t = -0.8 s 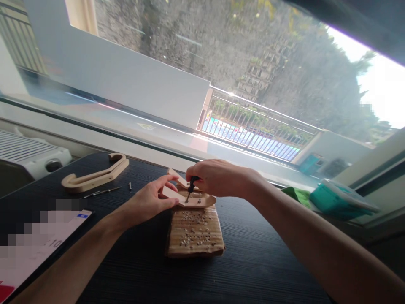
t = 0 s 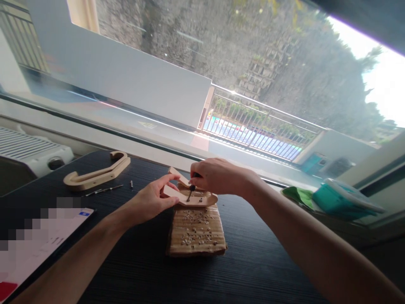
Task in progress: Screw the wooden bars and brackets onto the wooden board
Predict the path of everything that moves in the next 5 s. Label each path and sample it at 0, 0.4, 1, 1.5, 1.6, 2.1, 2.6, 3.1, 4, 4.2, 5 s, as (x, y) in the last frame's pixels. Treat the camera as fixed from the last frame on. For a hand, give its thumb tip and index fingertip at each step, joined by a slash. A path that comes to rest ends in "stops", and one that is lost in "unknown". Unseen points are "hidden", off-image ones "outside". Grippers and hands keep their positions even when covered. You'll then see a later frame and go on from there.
left hand: (180, 197)/(182, 180) (181, 198)/(182, 180) (181, 199)/(182, 181) (182, 198)/(183, 181) (181, 198)/(183, 180) (181, 198)/(183, 180) (182, 198)/(183, 181) (180, 197)/(182, 180) (181, 201)/(182, 184) (181, 201)/(181, 189) (186, 196)/(184, 192)
right hand: (192, 181)/(194, 182) (196, 184)/(192, 187) (200, 184)/(192, 187) (198, 187)/(192, 184) (199, 186)/(193, 186) (198, 183)/(193, 183) (191, 186)/(192, 181) (188, 179)/(193, 180) (201, 188)/(193, 190) (196, 188)/(190, 191) (191, 187)/(195, 192)

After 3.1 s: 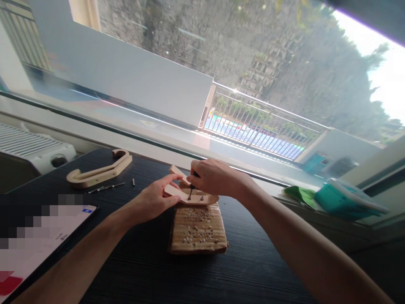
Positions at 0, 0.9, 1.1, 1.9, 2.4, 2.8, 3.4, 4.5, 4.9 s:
black-handled screwdriver: (192, 184) (197, 185) (193, 185) hidden hidden (196, 185) (195, 180) (199, 182) (201, 186)
left hand: (181, 196)/(183, 178) (183, 200)/(183, 182) (182, 199)/(182, 187) (187, 195)/(185, 190) (187, 198)/(186, 189) (186, 198)/(187, 192) (187, 198)/(186, 192) (191, 199)/(190, 190) (194, 198)/(190, 191)
right hand: (189, 178)/(195, 178) (202, 186)/(194, 188) (197, 187)/(192, 189) (192, 185)/(197, 191) (195, 185)/(193, 190) (198, 188)/(200, 189) (202, 179)/(200, 184) (199, 174)/(203, 175) (200, 175)/(202, 177)

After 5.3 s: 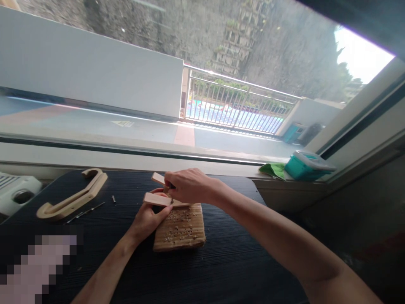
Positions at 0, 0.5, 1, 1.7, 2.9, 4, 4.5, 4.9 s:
black-handled screwdriver: (171, 188) (170, 194) (171, 193) (172, 193) hidden (169, 195) stops
right hand: (165, 190)/(169, 187) (161, 185)/(169, 183) (162, 183)/(172, 183) (170, 181)/(175, 182) (155, 190)/(159, 188) (163, 184)/(168, 180) (163, 187)/(166, 191) (160, 185)/(168, 185)

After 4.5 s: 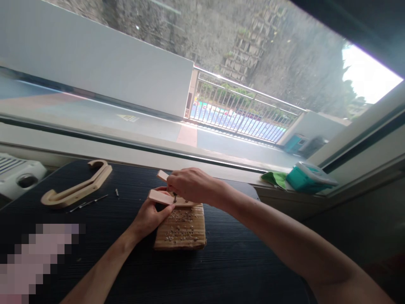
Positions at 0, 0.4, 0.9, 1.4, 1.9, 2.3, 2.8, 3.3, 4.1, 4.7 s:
right hand: (171, 186)/(173, 189) (169, 182)/(175, 184) (171, 185)/(175, 187) (176, 188)/(173, 189) (172, 182)/(176, 182) (169, 189)/(172, 189) (170, 181)/(178, 181) (171, 187)/(176, 186) (172, 186)/(175, 188) (172, 190)/(174, 190)

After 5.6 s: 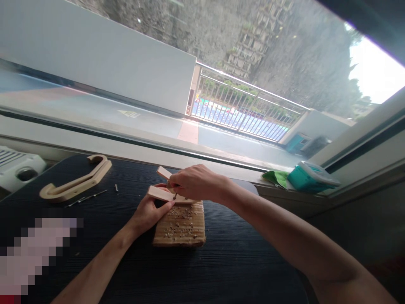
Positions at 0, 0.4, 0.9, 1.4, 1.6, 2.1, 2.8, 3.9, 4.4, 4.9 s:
black-handled screwdriver: (176, 192) (178, 190) (176, 191) (180, 184) (179, 185) (178, 187) (232, 237) (213, 273) outside outside
wooden board with holes: (180, 218) (180, 218) (180, 218) (180, 218) (180, 218) (180, 218) (187, 228) (184, 248) (194, 280) outside
wooden hook bracket: (171, 197) (171, 197) (171, 197) (171, 197) (171, 197) (171, 197) (177, 208) (177, 276) outside outside
wooden hook bracket: (165, 173) (165, 173) (165, 173) (165, 173) (165, 173) (165, 173) (185, 196) outside outside hidden
left hand: (174, 200)/(170, 194) (174, 200)/(170, 194) (174, 200)/(171, 194) (171, 201)/(169, 192) (171, 200)/(168, 192) (168, 202)/(169, 192) (163, 173)/(171, 183) (159, 236)/(147, 221) (168, 301)/(162, 259) outside
right hand: (174, 186)/(176, 189) (171, 180)/(181, 183) (173, 186)/(174, 186) (177, 187)/(180, 189) (174, 189)/(172, 194) (178, 187)/(180, 188) (232, 242)/(223, 238) (218, 274)/(206, 265) outside/(219, 288) outside

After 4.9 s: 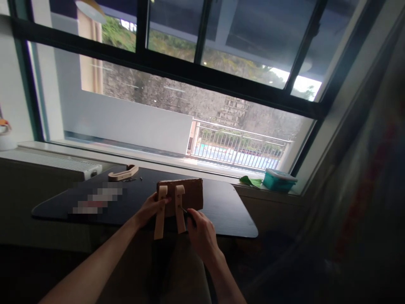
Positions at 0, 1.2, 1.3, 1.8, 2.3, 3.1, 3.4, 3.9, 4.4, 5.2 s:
left hand: (172, 199)/(170, 194) (172, 207)/(168, 196) stops
right hand: (191, 217)/(187, 208) (186, 215)/(186, 218) (186, 217)/(185, 216) (185, 218)/(185, 220) (182, 217)/(181, 212) (188, 216)/(188, 215) (187, 218)/(187, 219) (187, 218)/(187, 218) (184, 221)/(183, 221) (189, 218)/(186, 219)

